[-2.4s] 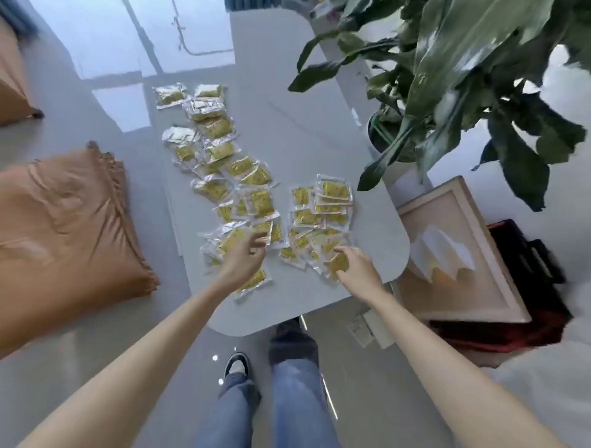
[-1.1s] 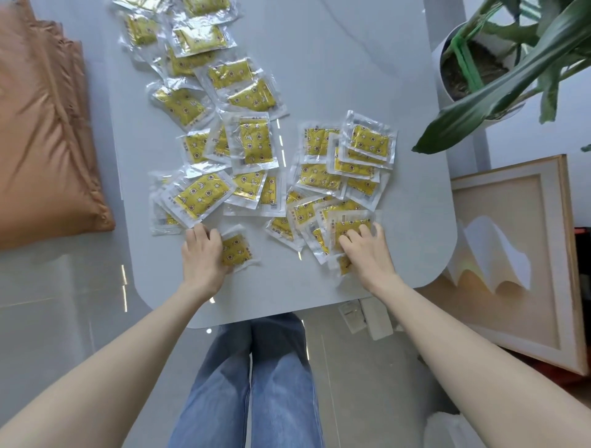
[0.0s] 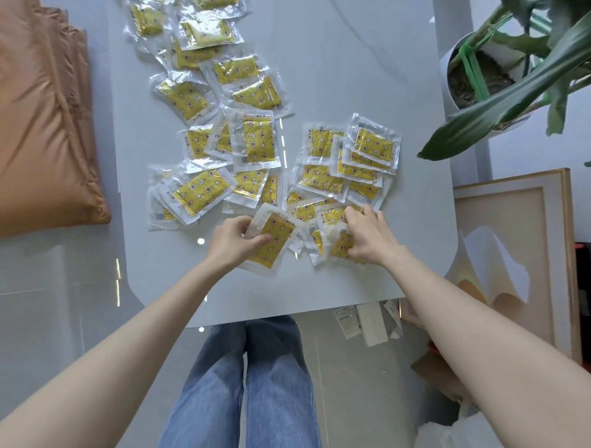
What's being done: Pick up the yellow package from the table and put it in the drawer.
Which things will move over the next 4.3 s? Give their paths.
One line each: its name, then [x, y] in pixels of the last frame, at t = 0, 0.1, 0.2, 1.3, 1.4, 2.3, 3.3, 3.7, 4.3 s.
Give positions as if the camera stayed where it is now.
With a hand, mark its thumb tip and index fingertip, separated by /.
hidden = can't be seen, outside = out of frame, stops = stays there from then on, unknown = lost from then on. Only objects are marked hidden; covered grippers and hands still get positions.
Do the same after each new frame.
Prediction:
yellow packet in clear wrapper: [272, 239] [272, 238] [270, 236] outside outside outside [102, 57] [78, 60] outside
small stack of yellow packets: [343, 241] [339, 245] [337, 248] [6, 217] outside outside [125, 49] [91, 59] [35, 70]
white drawer with gray wood bottom: [122, 70] [122, 70] [122, 70] [122, 70] [122, 70] [122, 70] [129, 56] [113, 48] [101, 69]
left hand: [272, 232]/[266, 229] [273, 230]/[266, 228] [272, 229]/[264, 228] outside outside outside [112, 56]/[97, 52] [79, 56]/[71, 54] outside
right hand: [356, 244]/[351, 228] [351, 248]/[347, 236] [346, 254]/[345, 244] outside outside outside [109, 29]/[120, 28] [75, 38]/[93, 41] [30, 59]/[46, 50]

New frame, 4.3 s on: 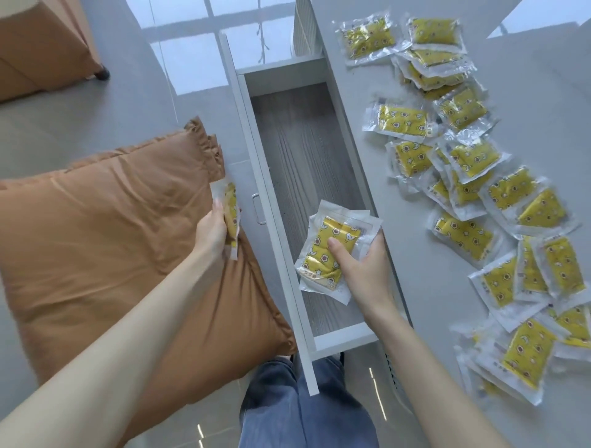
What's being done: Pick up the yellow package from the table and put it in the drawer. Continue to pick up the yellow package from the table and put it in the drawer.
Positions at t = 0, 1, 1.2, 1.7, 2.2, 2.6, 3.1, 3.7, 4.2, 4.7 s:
yellow packet in clear wrapper: [229, 214] [334, 246] [337, 245] [328, 247] [328, 247] [328, 247] [328, 242] [356, 250] [353, 258] [353, 258]
small stack of yellow packets: [333, 250] [342, 283] [341, 282] [337, 282] [358, 293] [357, 296] [365, 296] stops
left hand: [217, 198]/[239, 211] [316, 232]/[323, 231] [319, 252]/[327, 230] [330, 292]/[308, 276] [328, 296]/[335, 284] [320, 290]/[316, 270] [310, 253]/[304, 237] [325, 268]/[344, 251] [323, 249]/[326, 230] outside/[572, 335]
right hand: [328, 239]/[343, 225] [350, 283]/[356, 287] [348, 293]/[354, 295] [358, 294]/[330, 259] [365, 304]/[348, 272] [372, 299]/[349, 262] [342, 276]/[322, 242] [360, 278]/[351, 249] [358, 283]/[351, 250] outside

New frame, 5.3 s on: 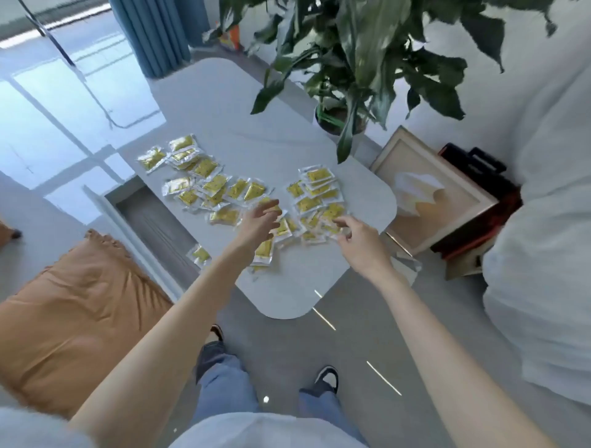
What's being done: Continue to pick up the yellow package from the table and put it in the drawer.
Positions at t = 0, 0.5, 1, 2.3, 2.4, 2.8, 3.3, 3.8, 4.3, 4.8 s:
yellow packet in clear wrapper: [320, 187] [320, 187] [320, 187] [320, 187] [320, 187] [308, 207] [308, 204] [308, 203] [301, 213] [240, 287]
yellow packet in clear wrapper: [317, 175] [317, 175] [317, 175] [315, 193] [314, 194] [319, 200] [322, 200] [329, 202] [319, 201] [271, 261]
left hand: [277, 214]/[281, 203] [324, 207]/[322, 196] [304, 192]/[302, 184] [300, 202]/[292, 196] [305, 203]/[293, 200] [313, 205]/[297, 204] [306, 200]/[302, 204] [303, 199]/[302, 200] [291, 207]/[293, 206] [237, 287]/[224, 282]
right hand: [340, 236]/[330, 221] [391, 213]/[378, 203] [346, 192]/[334, 183] [317, 194]/[312, 184] [314, 193]/[313, 179] [316, 204]/[319, 184] [319, 205]/[324, 188] [324, 204]/[325, 199] [319, 198]/[315, 195] [269, 260]/[266, 252]

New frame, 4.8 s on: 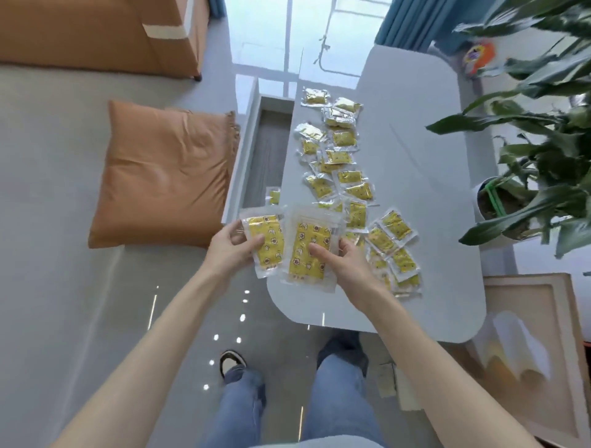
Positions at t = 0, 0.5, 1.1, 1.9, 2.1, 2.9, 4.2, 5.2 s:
yellow packet in clear wrapper: [266, 241] [173, 193] [174, 124] [250, 152] [265, 166] [282, 175] [280, 176] [276, 177]
yellow packet in clear wrapper: [310, 250] [233, 212] [233, 173] [256, 198] [268, 203] [277, 197] [274, 193] [274, 193]
left hand: [263, 238]/[260, 225] [166, 203]/[172, 192] [166, 125]/[174, 120] [244, 149]/[255, 146] [258, 162]/[269, 158] [273, 173]/[287, 165] [270, 181]/[275, 175] [241, 123]/[253, 123]
right hand: [308, 246]/[313, 239] [232, 209]/[236, 208] [230, 169]/[234, 174] [254, 187]/[260, 207] [266, 195]/[271, 210] [280, 198]/[281, 209] [259, 210]/[274, 201] [244, 152]/[256, 147]

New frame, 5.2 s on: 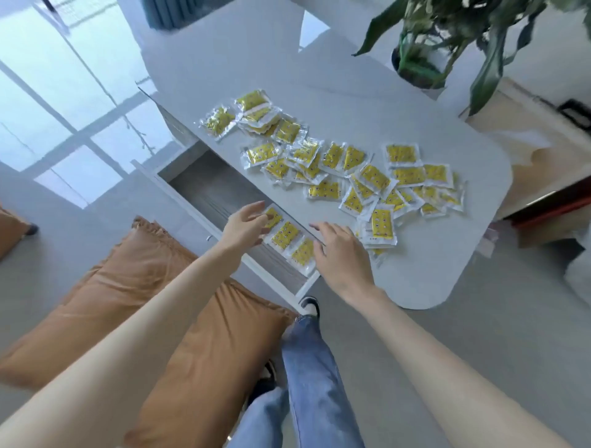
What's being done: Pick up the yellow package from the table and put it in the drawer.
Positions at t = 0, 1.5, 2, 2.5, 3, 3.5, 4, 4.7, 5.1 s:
bunch of yellow packets: [437, 175] [437, 175] [437, 175] [437, 175] [428, 173] [457, 173] [455, 181] [466, 179] [462, 183]
left hand: [265, 216]/[266, 203] outside/[573, 187] [505, 157]/[483, 154] [461, 188]/[443, 186] [447, 196]/[439, 193] [453, 198]/[434, 199] [450, 199]/[440, 207] [443, 195]/[439, 201] [441, 193]/[439, 197]
right hand: [319, 237]/[311, 220] outside [573, 146]/[551, 140] [479, 161]/[463, 157] [426, 180]/[418, 157] [459, 176]/[445, 165] [459, 183]/[444, 171] [466, 179]/[457, 169] [460, 181]/[453, 174]

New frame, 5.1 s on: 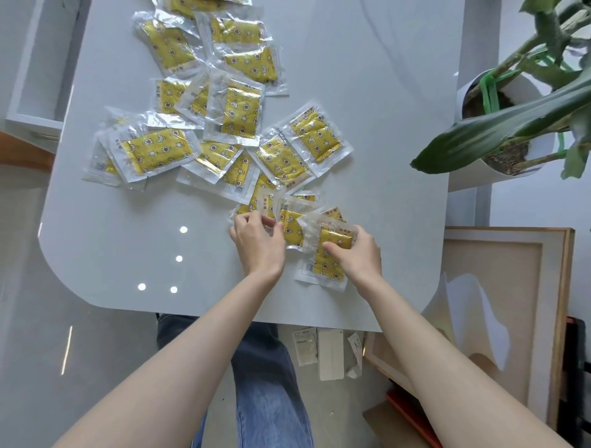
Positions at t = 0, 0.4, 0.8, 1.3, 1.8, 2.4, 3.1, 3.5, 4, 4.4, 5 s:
yellow packet in clear wrapper: [289, 224] [289, 222] [290, 221] [280, 217] outside hidden hidden hidden hidden hidden outside
bunch of yellow packets: [329, 251] [328, 249] [327, 250] [324, 250] [197, 275] hidden hidden hidden hidden hidden outside
left hand: [276, 218]/[271, 220] [282, 218]/[276, 219] [274, 210]/[267, 213] [268, 215]/[267, 217] outside unknown
right hand: [322, 241]/[333, 231] [321, 242]/[333, 230] [320, 242]/[333, 230] [320, 243]/[331, 228] [173, 309]/[210, 193] unknown

